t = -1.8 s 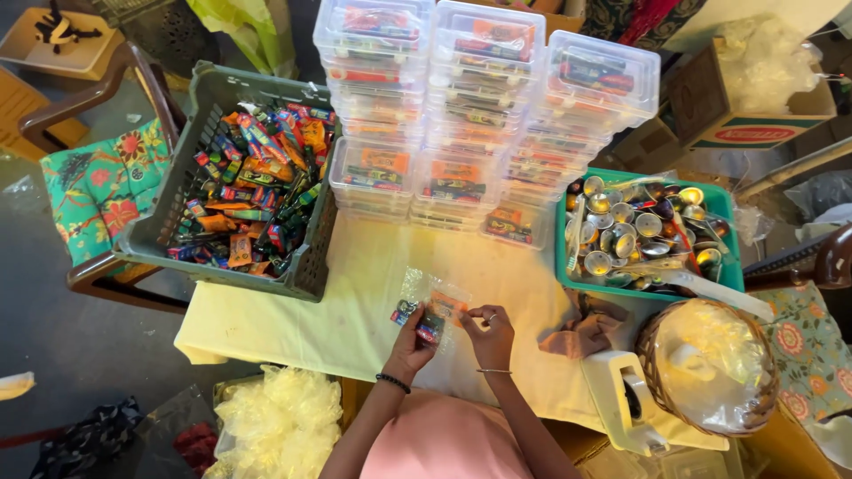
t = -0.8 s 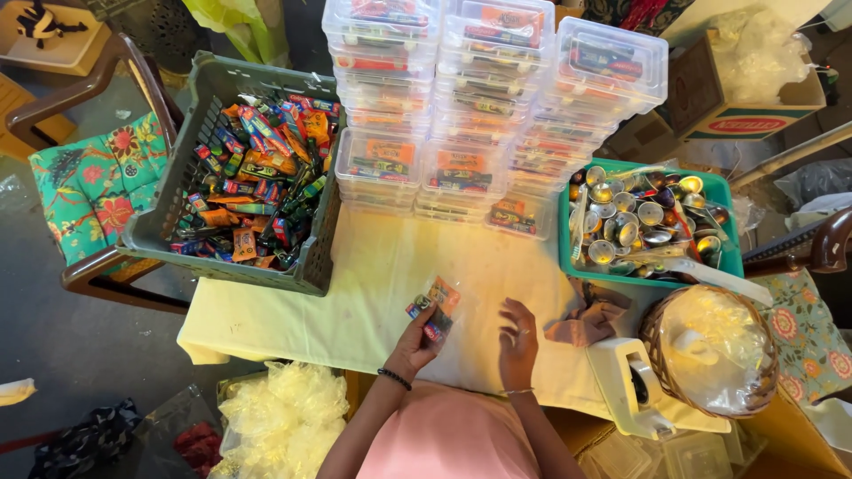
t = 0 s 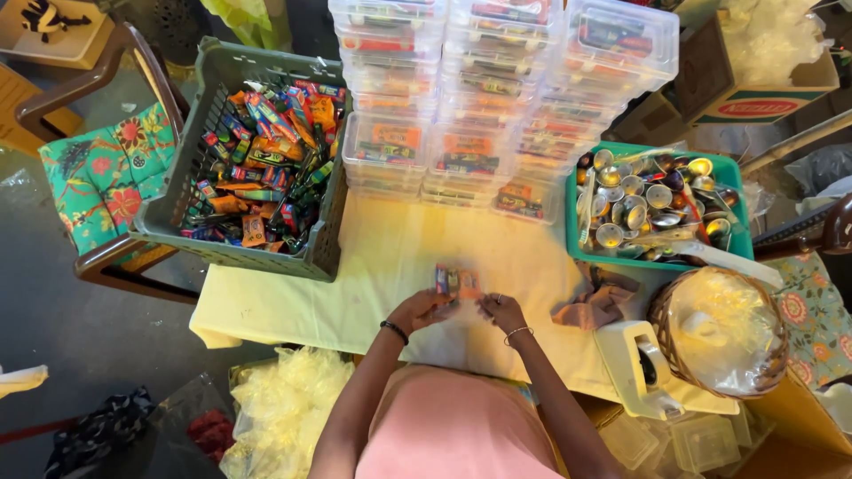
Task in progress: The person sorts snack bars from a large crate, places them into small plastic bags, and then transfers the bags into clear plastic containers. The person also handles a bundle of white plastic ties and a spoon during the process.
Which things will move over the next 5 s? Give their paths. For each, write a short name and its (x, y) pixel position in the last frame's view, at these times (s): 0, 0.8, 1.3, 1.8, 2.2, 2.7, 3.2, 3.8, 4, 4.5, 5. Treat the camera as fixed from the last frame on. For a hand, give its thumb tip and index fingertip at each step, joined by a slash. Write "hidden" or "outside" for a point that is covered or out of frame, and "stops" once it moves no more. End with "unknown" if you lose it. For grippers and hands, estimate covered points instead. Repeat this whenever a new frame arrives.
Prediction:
clear plastic bag with sachets: (457, 285) (463, 288) (465, 300) (469, 306) (470, 297) (468, 298) (455, 303) (482, 305) (480, 310) (491, 310) (473, 309)
orange sachet: (467, 283) (474, 286) (479, 298) (481, 305) (482, 292) (480, 293) (463, 294) (488, 295) (488, 301) (503, 304) (484, 304)
left hand: (450, 293)/(453, 291) (438, 310)/(436, 311) (441, 327)/(438, 330) (442, 326)/(440, 325) (444, 323)/(443, 319) (449, 327)/(448, 326) (452, 344)/(458, 339) (390, 291)/(397, 287) (353, 255)/(359, 247) (473, 339)/(476, 342) (468, 338)/(467, 334)
right hand: (483, 296)/(477, 304) (486, 316)/(484, 312) (492, 327)/(487, 329) (490, 333)/(491, 333) (500, 320)/(499, 315) (508, 324)/(508, 316) (472, 318)/(471, 319) (499, 325)/(512, 331) (498, 333)/(509, 336) (493, 337)/(498, 331) (493, 360)/(494, 348)

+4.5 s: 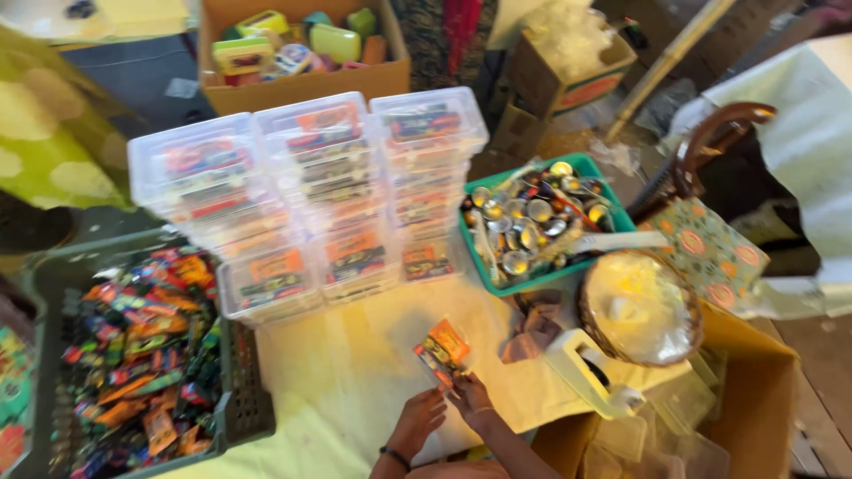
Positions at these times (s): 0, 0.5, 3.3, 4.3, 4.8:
clear plastic bag with sachets: (442, 351) (428, 358) (344, 410) (338, 407) (361, 367)
orange sachet: (450, 341) (441, 347) (348, 402) (340, 402) (363, 366)
clear plastic container: hidden hidden (661, 330) (377, 359) (368, 377)
left hand: (436, 390)/(442, 390) (434, 389)/(433, 384) (364, 438)/(363, 432) (342, 443)/(347, 437) (361, 393)/(360, 397)
right hand: (456, 375)/(458, 367) (465, 399)/(461, 385) (625, 382)/(609, 364) (410, 391)/(384, 331) (399, 376)/(408, 338)

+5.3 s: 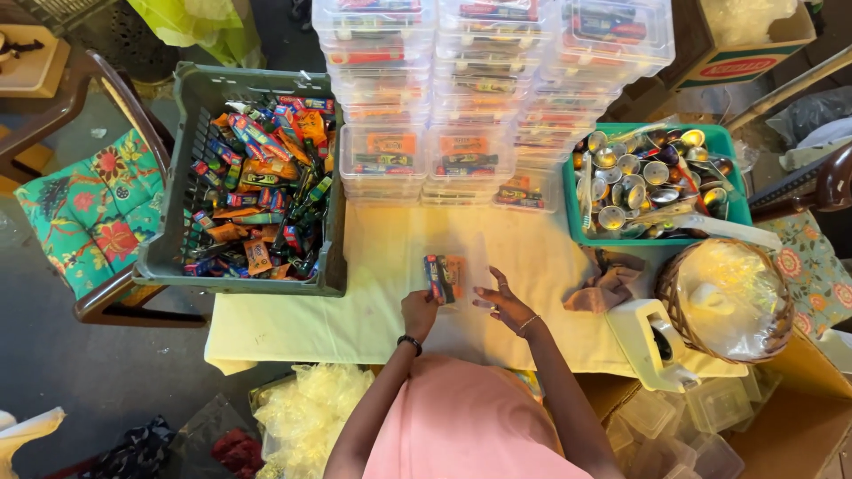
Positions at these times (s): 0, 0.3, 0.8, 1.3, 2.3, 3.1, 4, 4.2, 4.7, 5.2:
clear plastic bag with sachets: (443, 279) (442, 277) (448, 276) (466, 279) (470, 283) (529, 198) hidden hidden hidden hidden
orange sachet: (454, 277) (453, 275) (459, 275) (475, 271) (480, 271) hidden hidden hidden hidden hidden
clear plastic container: (449, 282) (449, 282) (449, 282) (468, 277) (471, 281) (532, 197) stops
left hand: (440, 297)/(435, 299) (431, 297)/(426, 285) (421, 281)/(426, 256) (431, 303)/(421, 255) (438, 285)/(446, 273) (421, 334)/(426, 313) (308, 163)/(300, 177) (309, 158)/(304, 139) (300, 135)/(293, 135) (297, 113)/(292, 103)
right hand: (480, 292)/(488, 269) (478, 292)/(479, 281) (485, 289)/(484, 278) (464, 316)/(480, 275) (468, 318)/(482, 281) (544, 239)/(538, 205) (506, 320)/(521, 295) (504, 320)/(519, 295) (502, 324)/(519, 301) (505, 329)/(521, 303)

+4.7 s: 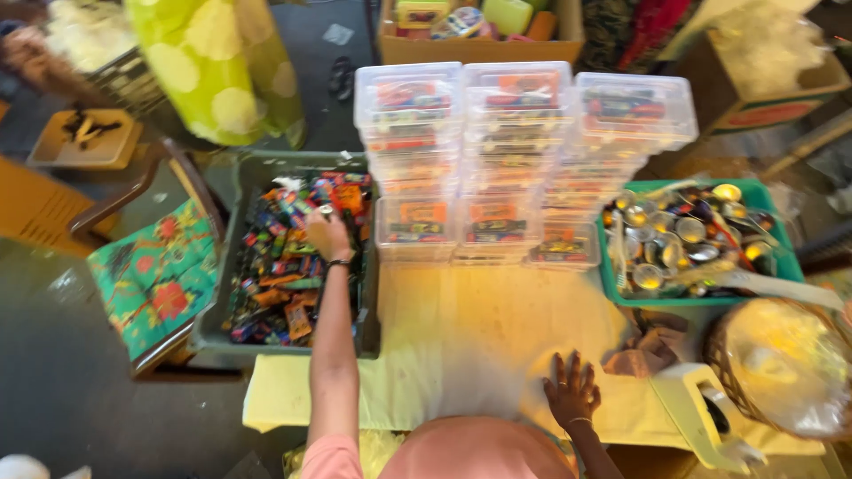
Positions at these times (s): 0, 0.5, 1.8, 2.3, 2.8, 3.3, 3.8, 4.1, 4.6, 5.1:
small clear plastic bag: hidden hidden (759, 342) (610, 344) (470, 323) (488, 351) (478, 326) (486, 326) (477, 324) (477, 331)
blue and red sachet: hidden hidden (512, 302) (512, 302) (512, 302) (512, 302) (512, 304) (584, 309) (565, 315) (556, 345)
orange sachet: hidden hidden (523, 360) (523, 360) (552, 353) (563, 338) (600, 313) stops
left hand: (331, 209)/(324, 210) (328, 191)/(322, 182) (604, 335)/(596, 313) (598, 312)/(596, 309) (443, 326)/(434, 323) (474, 367)/(477, 342) (502, 343)/(467, 322) (505, 340)/(473, 321) (486, 346)/(482, 342) (497, 350)/(496, 350)
right hand: (544, 381)/(559, 354) (548, 387)/(562, 358) (802, 336)/(820, 316) (639, 309)/(626, 313) (549, 360)/(544, 335) (559, 350)/(550, 350) (522, 325)/(513, 297) (573, 305)/(582, 298) (582, 301)/(577, 298) (583, 355)/(580, 345)

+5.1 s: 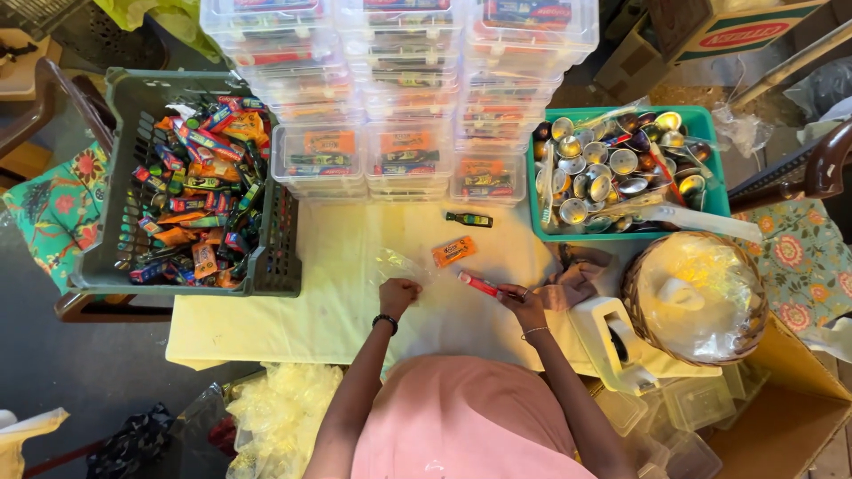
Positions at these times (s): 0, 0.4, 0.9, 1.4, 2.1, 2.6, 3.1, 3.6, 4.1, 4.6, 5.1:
small clear plastic bag: (402, 269) (406, 268) (402, 267) (401, 259) (413, 258) (410, 270) (405, 256) (387, 271) stops
blue and red sachet: (482, 286) (468, 292) (441, 294) (442, 283) (430, 256) (429, 264) (414, 280) (380, 285) stops
orange sachet: (454, 250) (454, 250) (454, 250) (454, 250) (454, 250) (454, 250) (454, 250) (443, 253) (432, 275) (421, 272) (422, 273)
left hand: (420, 288)/(420, 288) (422, 294)/(419, 287) (415, 285)/(419, 281) (421, 287)/(423, 279) (432, 285)/(433, 268) (400, 279)/(404, 286) (400, 260)/(404, 256) (386, 269)/(390, 267) (379, 268)/(385, 263) (384, 265)/(390, 261) (387, 264)/(391, 266)
right hand: (500, 296)/(499, 286) (489, 300)/(487, 292) (464, 301)/(463, 293) (455, 293)/(455, 284) (442, 275)/(447, 269) (446, 274)/(450, 266) (429, 293)/(437, 257) (447, 272)/(442, 249) (452, 276)/(454, 269) (439, 278)/(440, 277) (440, 273)/(440, 275)

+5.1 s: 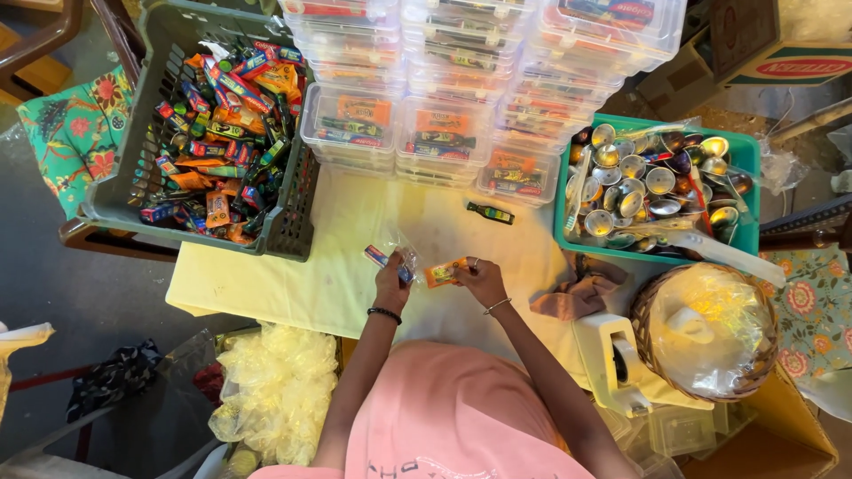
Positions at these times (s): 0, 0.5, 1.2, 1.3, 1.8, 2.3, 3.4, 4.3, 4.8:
small clear plastic bag: (398, 258) (403, 262) (397, 263) (397, 261) (401, 268) (405, 269) (406, 255) (408, 259) (422, 251)
blue and red sachet: (387, 262) (393, 269) (389, 263) (389, 263) (391, 267) (393, 270) (389, 274) (400, 269) (410, 269)
black and green sachet: (490, 213) (490, 213) (490, 213) (490, 213) (490, 213) (490, 213) (490, 213) (475, 275) (459, 254)
orange sachet: (446, 271) (445, 265) (451, 282) (446, 279) (451, 279) (440, 274) (387, 256) (399, 252) (413, 250)
left hand: (398, 249)/(402, 251) (403, 254)/(407, 254) (404, 255)/(405, 255) (403, 256)/(404, 255) (404, 255)/(406, 255) (403, 254)/(408, 257) (403, 259)/(402, 259) (414, 253)/(414, 254) (426, 255)/(428, 254)
right hand: (452, 267)/(452, 269) (455, 265)/(453, 262) (461, 271)/(465, 276) (455, 272)/(459, 275) (462, 269)/(460, 271) (447, 273)/(445, 272) (475, 255)/(469, 248) (506, 270)/(503, 260) (479, 276)/(481, 266)

